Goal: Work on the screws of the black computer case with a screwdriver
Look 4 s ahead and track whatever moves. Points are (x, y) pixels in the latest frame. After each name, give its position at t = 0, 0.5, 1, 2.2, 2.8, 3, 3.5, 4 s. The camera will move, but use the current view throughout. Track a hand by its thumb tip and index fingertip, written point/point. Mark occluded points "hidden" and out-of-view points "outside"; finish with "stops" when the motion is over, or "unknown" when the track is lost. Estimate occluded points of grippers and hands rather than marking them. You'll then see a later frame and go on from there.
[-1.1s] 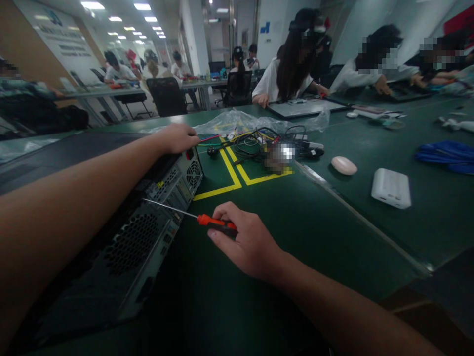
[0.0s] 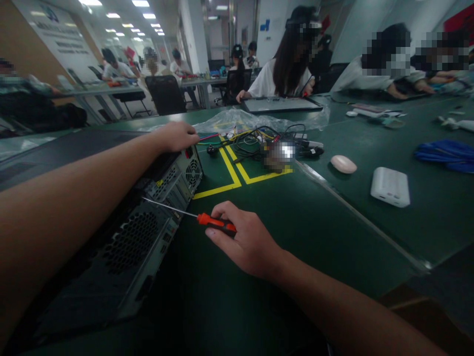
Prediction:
right hand: (205, 231)/(210, 224) (204, 230)/(210, 226) (204, 229)/(210, 226) (209, 230)/(210, 223) (206, 225)/(209, 227) (204, 231)/(208, 220) (214, 226)/(218, 221) (213, 226)/(217, 221)

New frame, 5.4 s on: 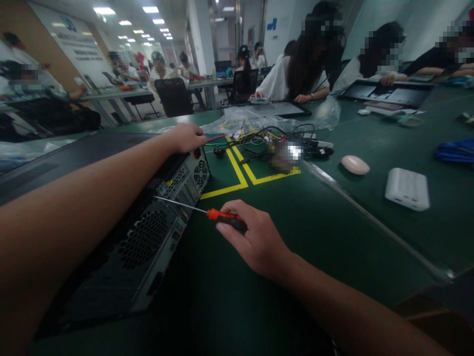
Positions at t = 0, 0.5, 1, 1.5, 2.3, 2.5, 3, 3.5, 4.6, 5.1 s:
right hand: (217, 224)/(218, 220) (218, 228)/(221, 221) (210, 233)/(215, 222) (216, 231)/(219, 222) stops

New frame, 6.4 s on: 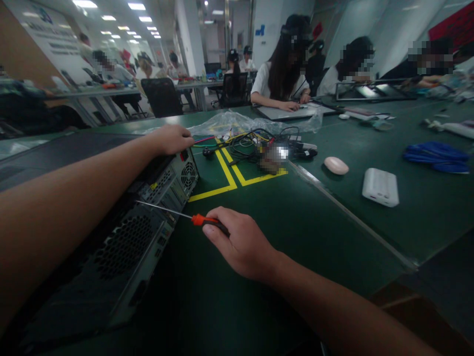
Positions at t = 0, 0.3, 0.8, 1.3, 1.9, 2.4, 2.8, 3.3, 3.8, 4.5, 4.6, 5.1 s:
right hand: (201, 228)/(204, 228) (202, 238)/(204, 225) (205, 234)/(207, 226) (203, 234)/(206, 227) (201, 230)/(205, 225) (200, 235)/(204, 221) (205, 233)/(208, 226) (203, 232)/(207, 225) (201, 228)/(205, 228) (205, 234)/(207, 225) stops

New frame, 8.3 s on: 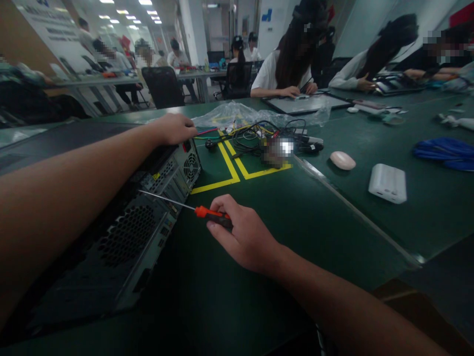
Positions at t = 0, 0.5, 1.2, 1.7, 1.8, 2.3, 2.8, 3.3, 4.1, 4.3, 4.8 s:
right hand: (208, 225)/(211, 218) (208, 224)/(210, 217) (201, 222)/(206, 213) (207, 223)/(210, 215) (207, 223)/(210, 215) (205, 223)/(208, 215) (203, 223)/(208, 217) (205, 215)/(206, 215) (207, 222)/(212, 215) stops

